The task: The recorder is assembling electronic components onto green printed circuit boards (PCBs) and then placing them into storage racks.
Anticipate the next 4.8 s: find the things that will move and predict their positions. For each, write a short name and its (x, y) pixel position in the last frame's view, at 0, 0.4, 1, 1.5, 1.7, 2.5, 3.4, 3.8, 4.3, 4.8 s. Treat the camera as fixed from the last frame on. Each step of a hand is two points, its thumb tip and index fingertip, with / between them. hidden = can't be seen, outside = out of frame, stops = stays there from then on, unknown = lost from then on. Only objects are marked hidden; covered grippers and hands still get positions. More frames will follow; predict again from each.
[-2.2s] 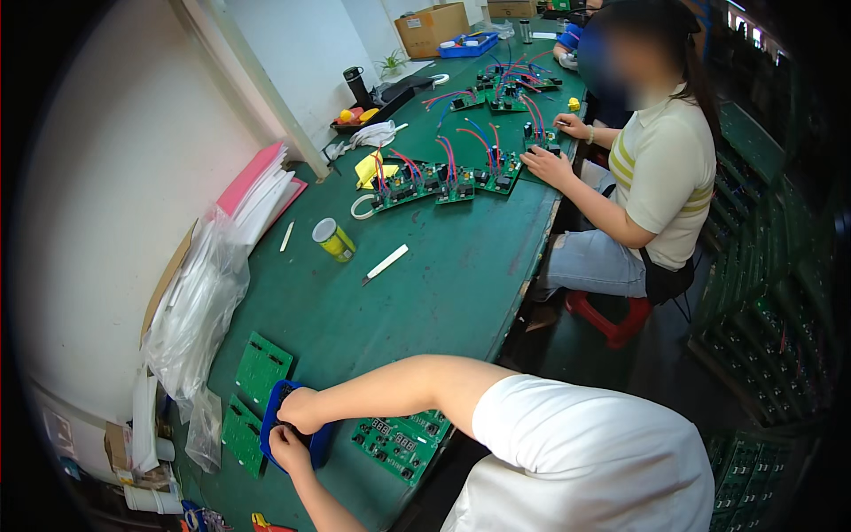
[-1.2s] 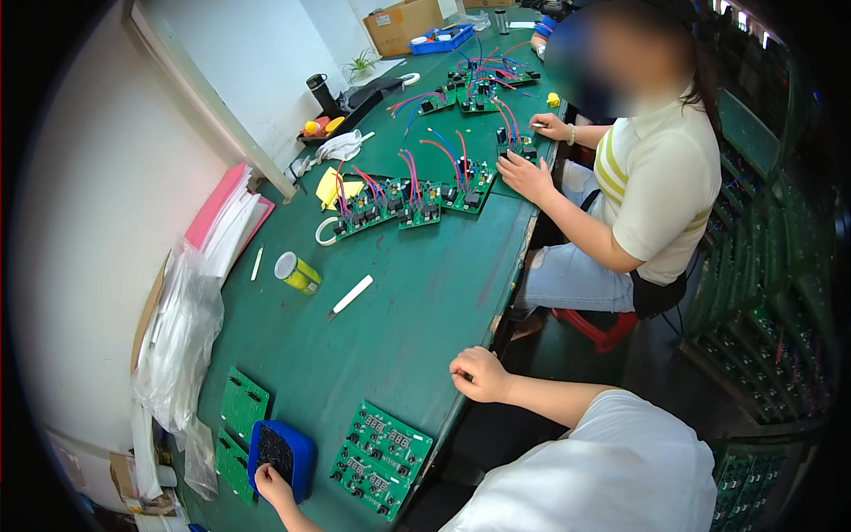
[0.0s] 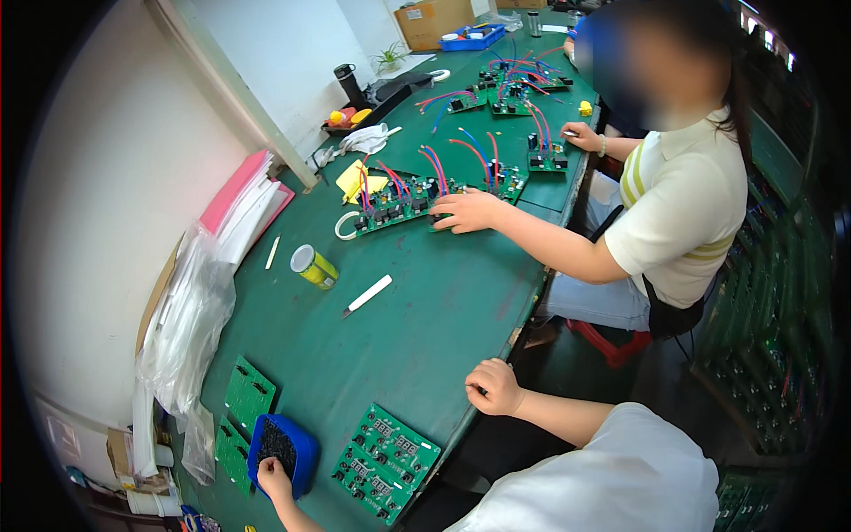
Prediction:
green circuit board with relays and red and blue wires: (503, 185) (503, 185) (503, 185) (503, 185) (503, 185) (503, 185) (503, 185) (503, 185) (498, 189) (494, 213)
left hand: (274, 461)/(274, 461) (274, 464)/(273, 462) (272, 465)/(270, 463) (267, 464)/(267, 464) (266, 463)/(267, 465) (268, 465)/(267, 463) (263, 471)/(263, 471) (256, 481)/(254, 480) (254, 481)/(253, 486) (246, 493)/(244, 493)
right hand: (471, 388)/(472, 386) (470, 388)/(472, 386) (469, 389)/(470, 388) (468, 390)/(469, 389) (468, 391)/(469, 390) (468, 390)/(469, 389) (475, 389)/(478, 384) (521, 259)/(526, 254) (508, 241)/(510, 235) (510, 276)/(510, 268)

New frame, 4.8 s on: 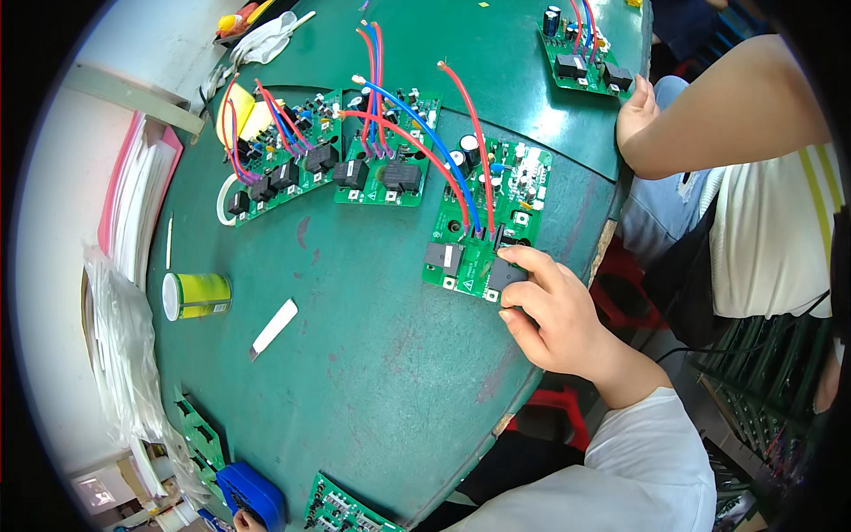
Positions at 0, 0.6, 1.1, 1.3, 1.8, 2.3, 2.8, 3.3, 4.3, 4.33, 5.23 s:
left hand: (240, 511)/(239, 509) (243, 510)/(242, 511) (239, 512)/(238, 511) (240, 511)/(238, 510) (240, 511)/(240, 511) (247, 511)/(248, 510) (251, 514)/(251, 513) (252, 514)/(251, 512) (254, 500)/(254, 500) stops
right hand: (509, 313)/(512, 305) (506, 322)/(509, 312) (502, 325)/(505, 316) (503, 325)/(505, 316) (507, 325)/(510, 315) (518, 312)/(520, 304) (540, 317)/(545, 313) (454, 403)/(448, 400) (489, 406)/(487, 407) (489, 404)/(487, 404) (399, 441)/(390, 439)

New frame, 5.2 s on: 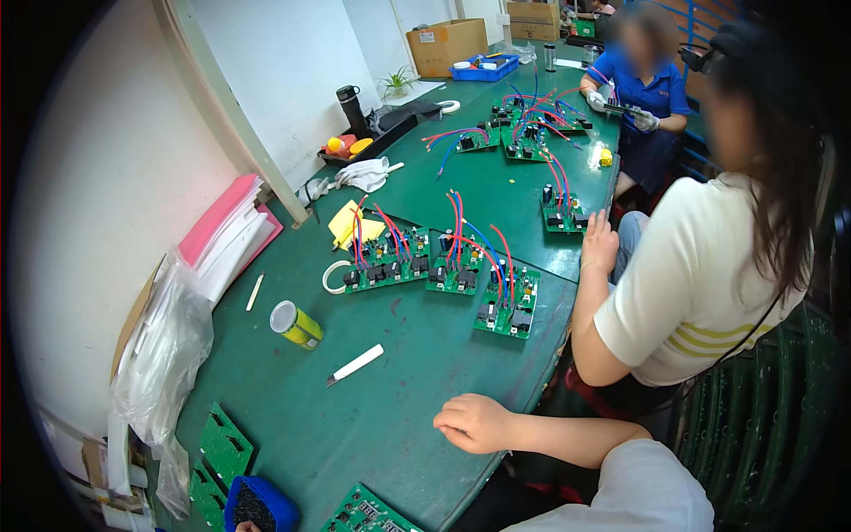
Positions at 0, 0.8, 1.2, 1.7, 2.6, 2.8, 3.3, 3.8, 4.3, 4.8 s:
left hand: (251, 523)/(251, 523) (243, 523)/(243, 523) (248, 522)/(245, 522) (247, 518)/(245, 517) (243, 517)/(242, 516) (240, 517)/(239, 517) (237, 523)/(236, 522) outside outside outside
right hand: (446, 429)/(441, 426) (508, 172)/(520, 154) (437, 259)/(432, 256) (454, 441)/(449, 438) (457, 466)/(454, 465) (463, 470)/(456, 466) (470, 463)/(462, 458) (513, 205)/(526, 174) (517, 189)/(538, 162) (451, 284)/(448, 277)

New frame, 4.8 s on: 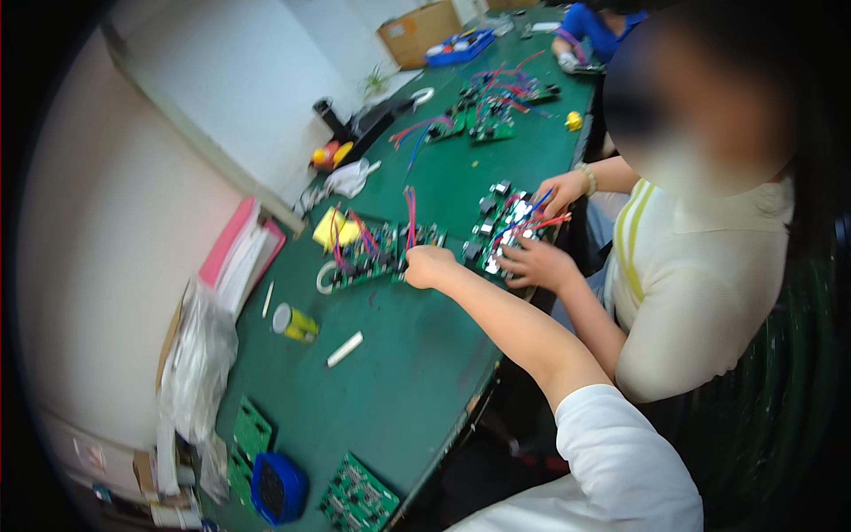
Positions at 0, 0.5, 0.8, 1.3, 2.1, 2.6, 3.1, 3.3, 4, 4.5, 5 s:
handful of small black plastic parts: hidden hidden hidden hidden (366, 444) (361, 461) (354, 465) (353, 467) (351, 477) (367, 440) hidden
left hand: (273, 531)/(269, 530) outside outside/(272, 530) outside (308, 515)/(305, 513) (315, 512)/(313, 509) (315, 497)/(313, 495) (322, 486)/(319, 483) (351, 480)/(344, 478) (348, 474)/(344, 473) (354, 471)/(348, 473)
right hand: (415, 273)/(417, 266) (448, 291)/(451, 263) (436, 368)/(429, 364) (414, 435)/(409, 432) (361, 447)/(358, 444) (360, 464)/(359, 462) (358, 465)/(359, 464) (353, 463)/(355, 462) (347, 472)/(349, 471) (366, 446)/(366, 444) (355, 451)/(356, 445)

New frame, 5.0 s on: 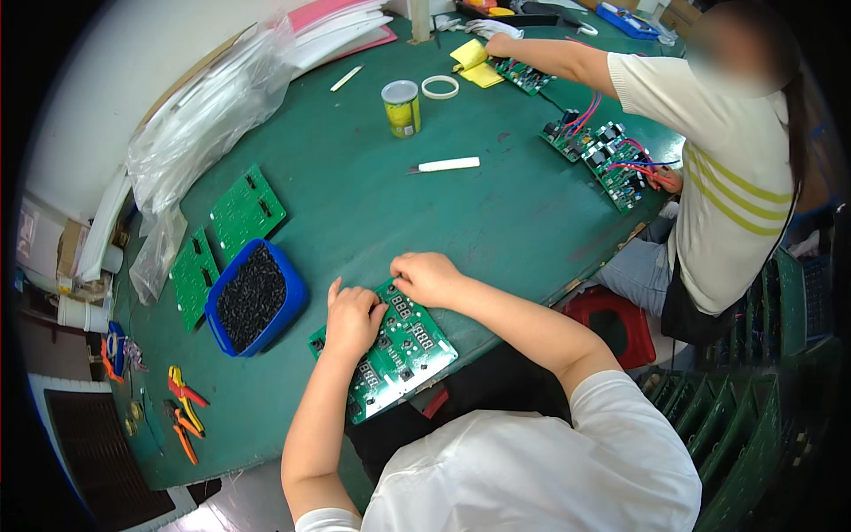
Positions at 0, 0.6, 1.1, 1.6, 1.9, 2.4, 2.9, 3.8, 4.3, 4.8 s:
left hand: (382, 307)/(373, 306) (381, 305)/(378, 306) (327, 293)/(323, 287) (255, 295)/(250, 284) (251, 287)/(247, 277) (238, 286)/(232, 277) (227, 284)/(223, 278) (200, 310)/(208, 307) (334, 307)/(333, 301) (397, 329)/(390, 324)
right hand: (396, 281)/(399, 275) (404, 281)/(406, 280) (386, 258)/(384, 257) (245, 247)/(242, 259) (252, 234)/(246, 257) (240, 280)/(245, 285) (250, 310)/(251, 279) (285, 250)/(276, 265) (446, 250)/(446, 253) (416, 297)/(414, 292)

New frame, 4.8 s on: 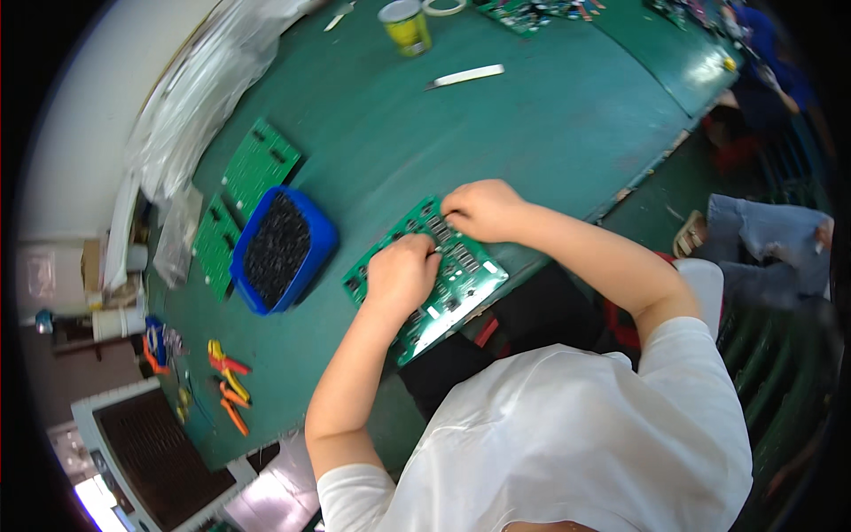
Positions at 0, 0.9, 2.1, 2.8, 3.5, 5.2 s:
left hand: (432, 259)/(424, 255) (417, 251)/(406, 247) (426, 251)/(422, 253) (376, 256)/(384, 252) (403, 261)/(407, 257) (393, 258)/(400, 249)
right hand: (448, 221)/(445, 217) (416, 214)/(411, 215) (461, 187)/(455, 190) (451, 223)/(450, 219) (449, 223)/(448, 220) (420, 227)/(419, 224)

